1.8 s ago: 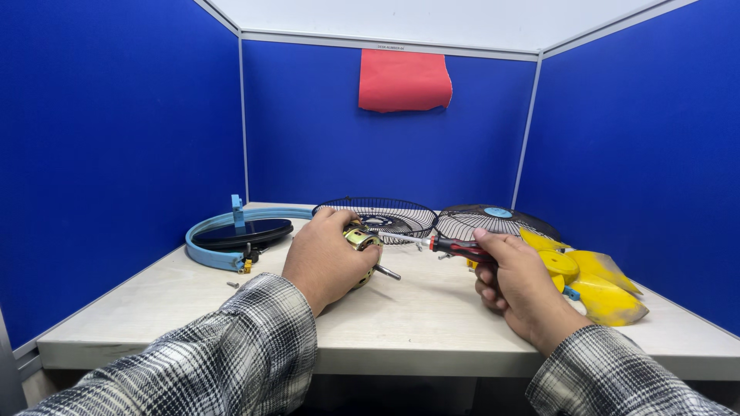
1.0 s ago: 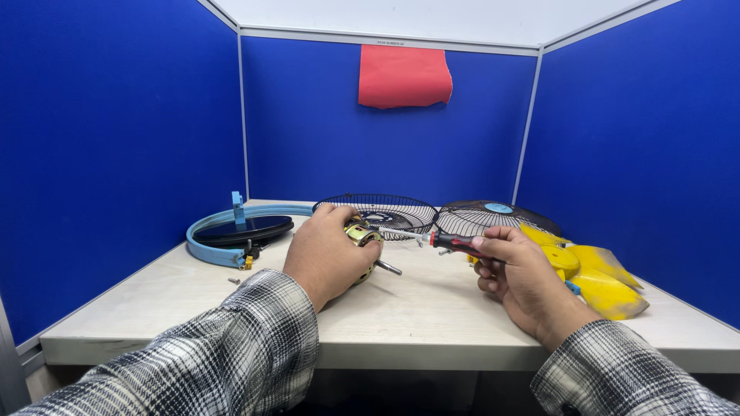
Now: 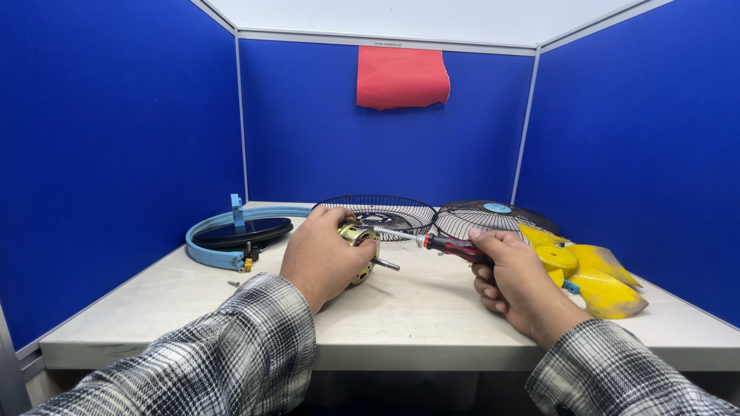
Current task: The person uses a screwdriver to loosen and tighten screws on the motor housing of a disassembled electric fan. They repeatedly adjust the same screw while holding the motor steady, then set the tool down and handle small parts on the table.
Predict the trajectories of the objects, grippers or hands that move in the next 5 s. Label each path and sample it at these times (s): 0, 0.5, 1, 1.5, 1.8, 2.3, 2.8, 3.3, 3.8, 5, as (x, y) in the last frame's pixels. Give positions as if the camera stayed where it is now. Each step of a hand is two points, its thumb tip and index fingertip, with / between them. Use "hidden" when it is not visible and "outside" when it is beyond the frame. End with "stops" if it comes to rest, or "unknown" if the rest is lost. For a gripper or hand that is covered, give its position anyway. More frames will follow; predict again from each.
right hand: (468, 229)/(478, 241) (472, 256)/(493, 237) (472, 229)/(474, 240) (473, 257)/(494, 230) (472, 236)/(460, 244) (471, 235)/(476, 235) (475, 255)/(493, 234) (475, 219)/(473, 239) (474, 235)/(484, 222) (476, 225)/(471, 231)

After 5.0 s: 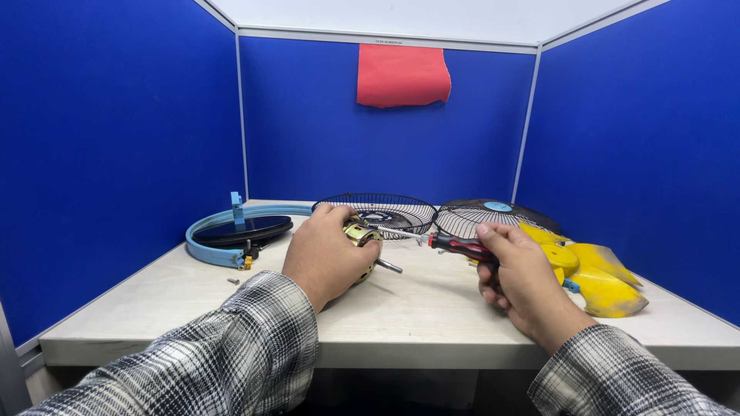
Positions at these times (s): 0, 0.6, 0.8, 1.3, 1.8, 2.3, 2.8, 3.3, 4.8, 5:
red and black screwdriver: (442, 242) (441, 245) (440, 254) (439, 260) (427, 264) (447, 282) stops
long thin motor screw: hidden hidden hidden hidden hidden (378, 227) (377, 227) (416, 226) (465, 226) (468, 225)
left hand: (376, 242)/(353, 223) (376, 244)/(351, 223) (375, 245)/(352, 224) (376, 244)/(353, 223) (379, 246)/(358, 221) (389, 251)/(364, 221) (389, 253)/(365, 226) (385, 247)/(366, 215) (456, 240)/(461, 217) (458, 239)/(465, 233)
right hand: (477, 224)/(472, 229) (469, 227)/(469, 229) (467, 243)/(474, 238) (453, 263)/(454, 256) (429, 264)/(438, 264) (391, 227)/(392, 235) (388, 226)/(390, 236) (431, 222)/(432, 230) (475, 230)/(477, 223) (467, 233)/(471, 225)

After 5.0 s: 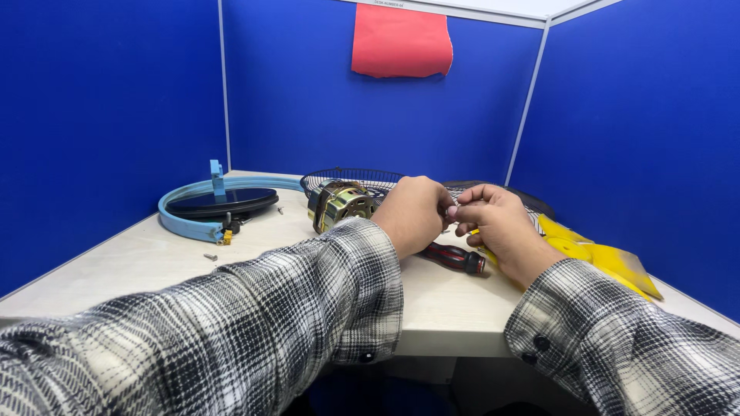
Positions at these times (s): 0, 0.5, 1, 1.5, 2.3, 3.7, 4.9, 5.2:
long thin motor screw: (453, 202) hidden hidden hidden hidden (437, 204) (436, 211) (435, 210)
left hand: (443, 215)/(450, 209) (422, 237)/(427, 234) (408, 230)/(409, 229) (410, 236)/(410, 235) (428, 218)/(436, 220) (427, 197)/(430, 201) (425, 206)/(429, 211) (428, 206)/(430, 211)
right hand: (452, 210)/(457, 203) (485, 243)/(486, 238) (473, 227)/(461, 221) (514, 244)/(504, 219) (487, 238)/(484, 237) (446, 205)/(439, 205) stops

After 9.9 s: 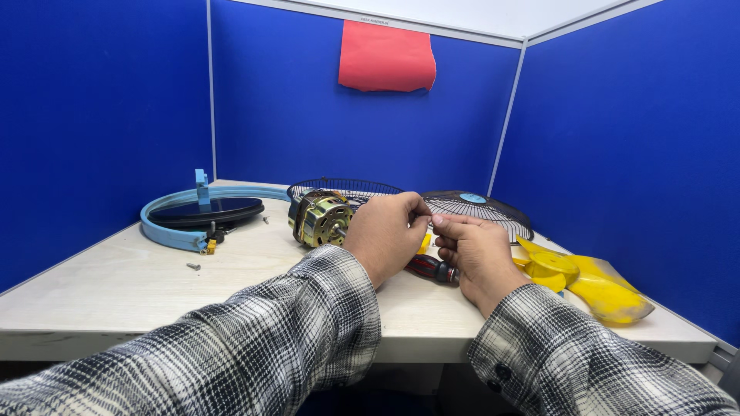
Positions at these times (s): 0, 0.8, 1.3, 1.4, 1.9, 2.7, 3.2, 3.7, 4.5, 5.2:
long thin motor screw: (431, 220) (431, 216) (432, 219) (432, 218) (433, 223) (433, 219) (433, 228) (435, 228) (433, 228) (401, 274)
left hand: (426, 217)/(424, 218) (424, 215)/(423, 216) (427, 215)/(422, 216) (426, 215)/(424, 216) (425, 214)/(423, 214) (423, 215)/(423, 215) (426, 213)/(422, 214) (420, 206)/(421, 216) (416, 206)/(417, 217) (390, 196)/(391, 200)
right hand: (436, 219)/(434, 221) (436, 214)/(435, 222) (439, 219)/(433, 215) (439, 215)/(434, 217) (452, 209)/(439, 220) (449, 202)/(438, 222) (469, 189)/(448, 225) (495, 178)/(454, 223) (468, 191)/(447, 214) (412, 227)/(407, 225)

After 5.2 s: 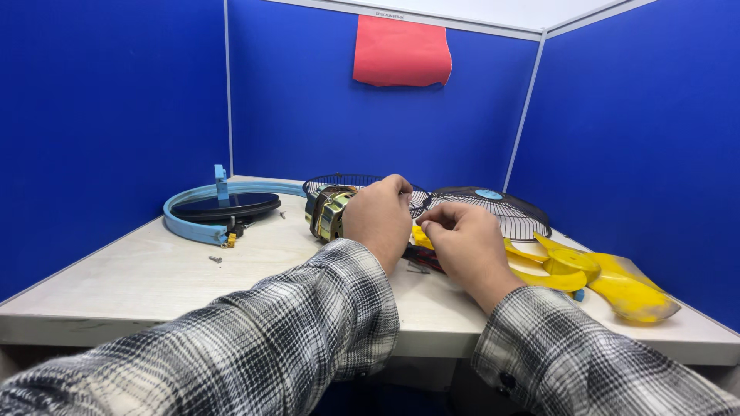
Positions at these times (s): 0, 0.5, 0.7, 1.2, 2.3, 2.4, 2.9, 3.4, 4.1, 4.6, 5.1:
red and black screwdriver: (423, 257) (423, 257) (423, 257) (423, 257) (423, 257) (423, 257) (401, 249) (410, 230) (399, 241) stops
left hand: (406, 193)/(407, 198) (408, 187)/(408, 190) (404, 179)/(404, 180) (341, 181)/(301, 157) (369, 224)/(321, 162) (368, 224)/(320, 157) (349, 220)/(320, 195) (338, 210)/(313, 188) (356, 224)/(327, 192) (356, 221)/(333, 196) (356, 221)/(335, 199)
right hand: (428, 225)/(424, 222) (418, 264)/(414, 268) (450, 214)/(450, 217) (395, 234)/(412, 231) (342, 235)/(371, 249) (343, 236)/(370, 259) (405, 257)/(421, 258) (408, 221)/(396, 245) (400, 228)/(391, 256) (403, 228)/(395, 253) (403, 226)/(398, 250)

